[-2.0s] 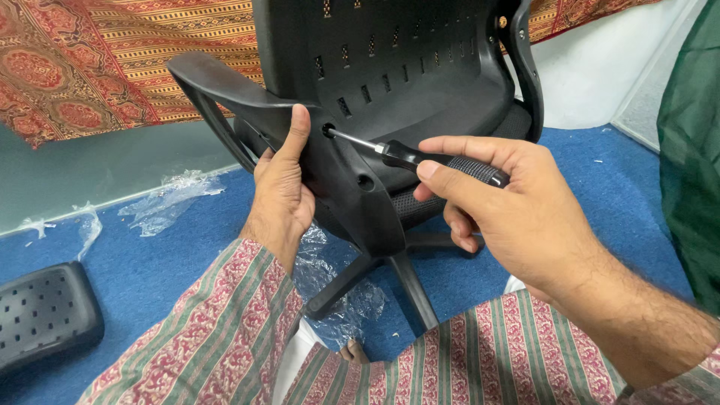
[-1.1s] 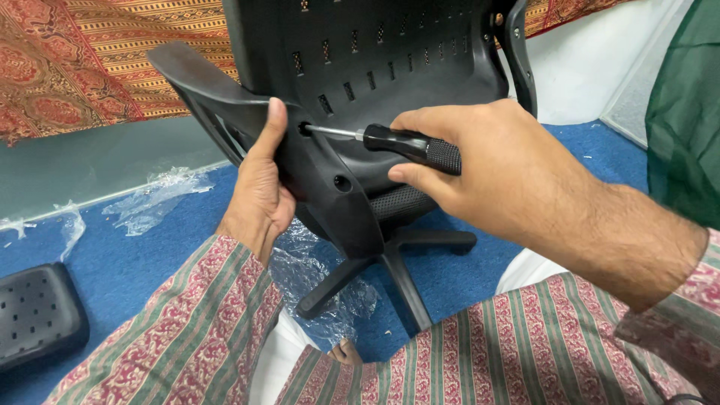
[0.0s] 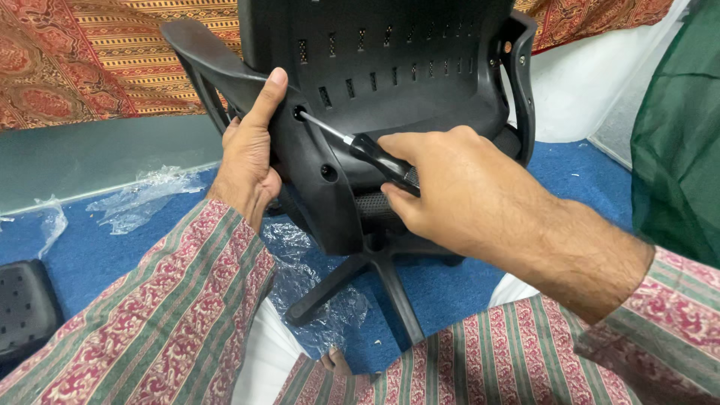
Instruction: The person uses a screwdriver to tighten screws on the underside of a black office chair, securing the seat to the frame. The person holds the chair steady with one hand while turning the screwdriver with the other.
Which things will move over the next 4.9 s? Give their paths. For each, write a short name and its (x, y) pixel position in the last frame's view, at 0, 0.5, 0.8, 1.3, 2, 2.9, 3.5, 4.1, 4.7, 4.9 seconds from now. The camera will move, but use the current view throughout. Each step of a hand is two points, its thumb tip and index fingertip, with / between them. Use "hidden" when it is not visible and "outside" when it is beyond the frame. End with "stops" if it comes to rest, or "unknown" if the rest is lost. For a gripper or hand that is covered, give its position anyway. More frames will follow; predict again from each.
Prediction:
black-handled screwdriver: (374, 154) (393, 130) (392, 131) (372, 130) (382, 137) (368, 137) (372, 154) (369, 138) (386, 151) (399, 152)
left hand: (280, 77)/(283, 92) (258, 88)/(296, 97) (254, 89)/(296, 94) (258, 85)/(301, 100) (250, 89)/(290, 104) (262, 85)/(301, 104) (260, 84)/(300, 104) (210, 106)/(302, 101) (248, 129)/(275, 122) (262, 126)/(290, 128)
right hand: (395, 193)/(390, 152) (438, 86)/(416, 123) (424, 103)/(410, 130) (388, 150)/(378, 112) (408, 105)/(395, 144) (364, 165)/(379, 132) (372, 129)/(358, 163) (384, 164)/(393, 141) (391, 145)/(398, 177) (415, 146)/(410, 174)

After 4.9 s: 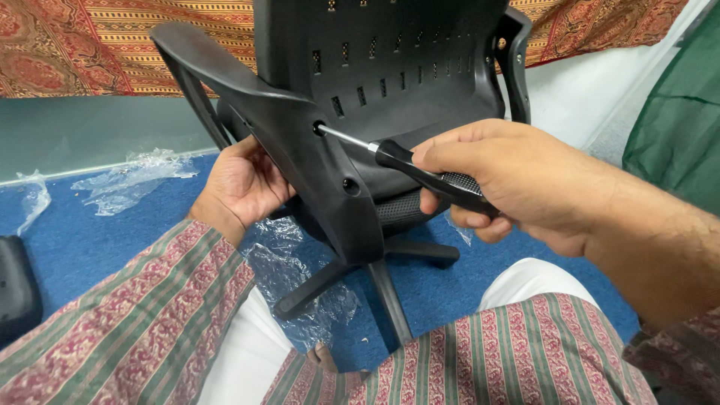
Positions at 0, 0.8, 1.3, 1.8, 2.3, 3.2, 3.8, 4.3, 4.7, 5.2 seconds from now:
black-handled screwdriver: (405, 162) (388, 152) (393, 156) (382, 156) (400, 157) (378, 154) (396, 151) (373, 133) (388, 141) (376, 148)
left hand: (263, 124)/(291, 128) (206, 107)/(306, 128) (252, 89)/(309, 104) (263, 87)/(304, 109) (260, 87)/(297, 106) (260, 89)/(302, 113) (257, 88)/(298, 110) (255, 89)/(297, 116) stops
right hand: (422, 157)/(415, 185) (410, 162)/(410, 153) (410, 138)/(408, 160) (400, 183)/(404, 157) (428, 136)/(403, 151) (385, 172)/(392, 162) (433, 111)/(413, 143) (382, 155)/(365, 125) (422, 123)/(399, 133) (378, 160)/(375, 165)

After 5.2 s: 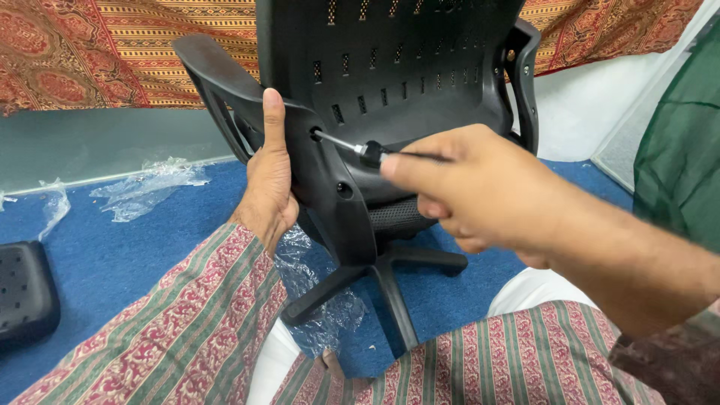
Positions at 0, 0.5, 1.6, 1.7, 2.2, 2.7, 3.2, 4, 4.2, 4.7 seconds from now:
black-handled screwdriver: (382, 155) (381, 163) (382, 151) (378, 156) (389, 167) (364, 162) (381, 158) (377, 157) (387, 159) (376, 163)
left hand: (267, 100)/(305, 127) (263, 95)/(305, 116) (268, 92)/(301, 104) (266, 92)/(299, 108) (269, 97)/(302, 118) (270, 97)/(297, 127) (266, 97)/(279, 132) (290, 107)/(307, 114) stops
right hand: (384, 167)/(381, 172) (397, 177)/(401, 165) (388, 175)/(400, 146) (383, 180)/(401, 158) (415, 145)/(399, 176) (372, 195)/(373, 157) (402, 154)/(399, 167) (398, 174)/(393, 165) (414, 147)/(395, 148) (379, 179)/(388, 149)

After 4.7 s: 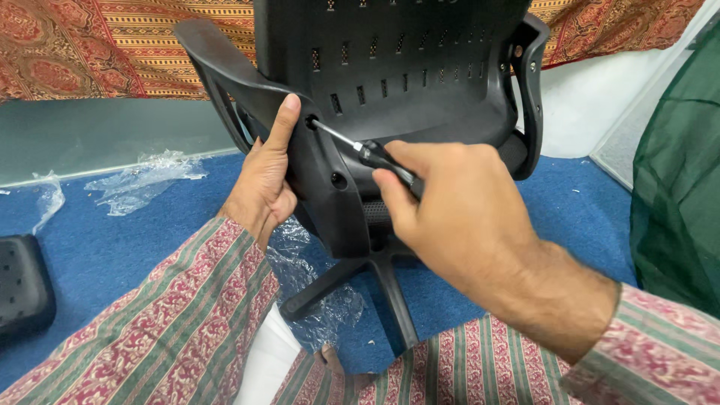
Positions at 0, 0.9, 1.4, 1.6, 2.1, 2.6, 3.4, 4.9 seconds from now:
black-handled screwdriver: (376, 156) (379, 150) (386, 154) (390, 154) (392, 157) (401, 162) (396, 155) (391, 172)
left hand: (292, 100)/(307, 106) (254, 130)/(282, 133) (256, 132)/(285, 135) (259, 137)/(290, 142) (270, 119)/(299, 130) (271, 113)/(313, 113) (303, 133)/(306, 155) (292, 160)/(302, 157)
right hand: (379, 173)/(388, 142) (387, 181)/(394, 142) (407, 183)/(414, 153) (395, 175)/(403, 143) (400, 180)/(408, 154) (421, 184)/(434, 190) (374, 182)/(400, 189) (363, 186)/(361, 186)

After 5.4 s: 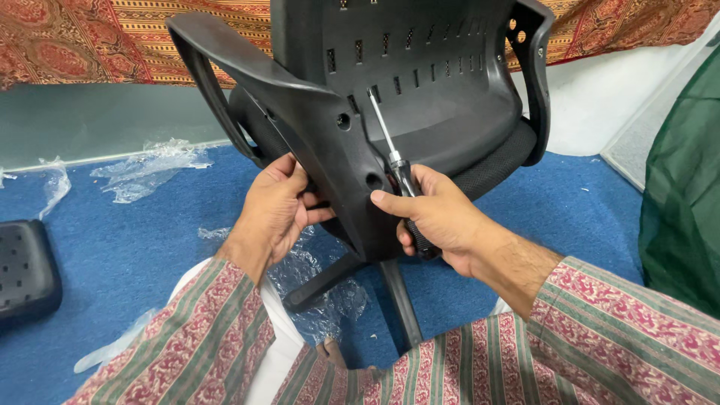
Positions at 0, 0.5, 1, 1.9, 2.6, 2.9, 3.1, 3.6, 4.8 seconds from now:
black-handled screwdriver: (401, 172) (405, 187) (421, 170) (401, 179) (400, 180) (402, 181) (404, 182) (412, 180) (406, 181)
left hand: (306, 162)/(322, 155) (291, 162)/(316, 165) (299, 132)/(221, 129) (320, 95)/(307, 55) (346, 96)/(335, 93) (357, 117)/(343, 111) (363, 122)/(341, 104) (369, 132)/(345, 111) (316, 184)/(331, 174)
right hand: (375, 195)/(387, 193) (404, 218)/(386, 199) (419, 200)/(414, 203) (379, 213)/(388, 202) (381, 212)/(389, 208) (383, 211)/(390, 205) (382, 210)/(389, 206) (389, 209)/(397, 203) (387, 188)/(407, 215)

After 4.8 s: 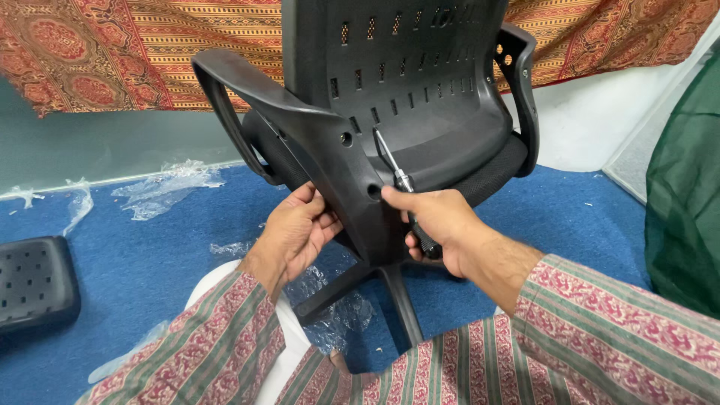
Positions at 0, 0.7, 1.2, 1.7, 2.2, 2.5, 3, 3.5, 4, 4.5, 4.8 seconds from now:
black-handled screwdriver: (404, 185) (425, 183) (424, 181) (433, 190) (433, 217) (424, 211) (440, 214) (436, 198) (426, 196) (441, 193) (431, 196)
left hand: (322, 190)/(336, 180) (336, 177)/(337, 193) (348, 179)/(343, 197) (366, 176)/(330, 172) (348, 170)/(334, 165) (348, 170)/(335, 167) (356, 174)/(328, 176) (347, 161)/(324, 178) (343, 159)/(323, 173) (342, 156)/(334, 169) (344, 152)/(326, 174)
right hand: (386, 191)/(405, 216) (395, 188)/(402, 213) (395, 186)/(404, 211) (439, 214)/(438, 185) (436, 236)/(430, 210) (428, 230)/(426, 208) (466, 204)/(441, 213) (445, 184)/(440, 203) (412, 204)/(410, 166) (474, 167)/(476, 197) (444, 187)/(448, 213)

